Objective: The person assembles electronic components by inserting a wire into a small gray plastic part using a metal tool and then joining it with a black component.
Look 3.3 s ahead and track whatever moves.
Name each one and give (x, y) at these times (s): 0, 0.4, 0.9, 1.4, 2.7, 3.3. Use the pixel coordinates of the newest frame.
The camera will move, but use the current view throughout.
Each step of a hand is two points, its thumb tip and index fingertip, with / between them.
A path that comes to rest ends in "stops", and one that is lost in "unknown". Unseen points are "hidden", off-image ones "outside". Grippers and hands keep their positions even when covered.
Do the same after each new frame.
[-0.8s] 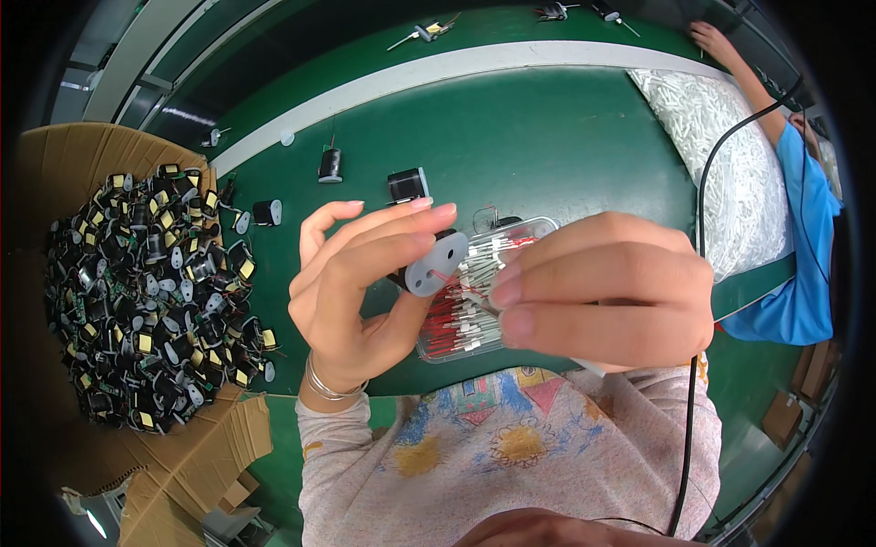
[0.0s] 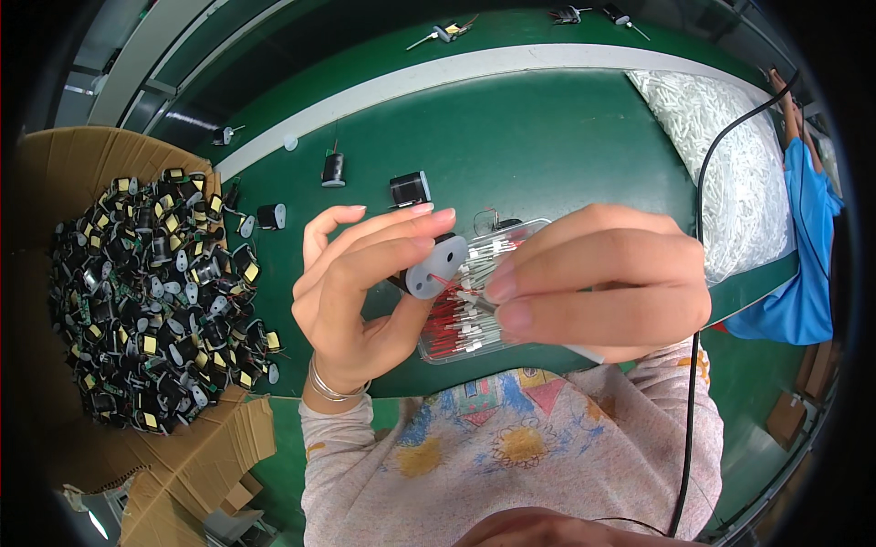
slim metal tool: (520, 321) (519, 330) (532, 308) (530, 319) (530, 350) (522, 336)
right hand: (516, 318)/(514, 309) (516, 321)/(511, 318) (513, 309)/(519, 285) (509, 322)/(519, 299) (513, 342)/(527, 317) (507, 327)/(514, 305)

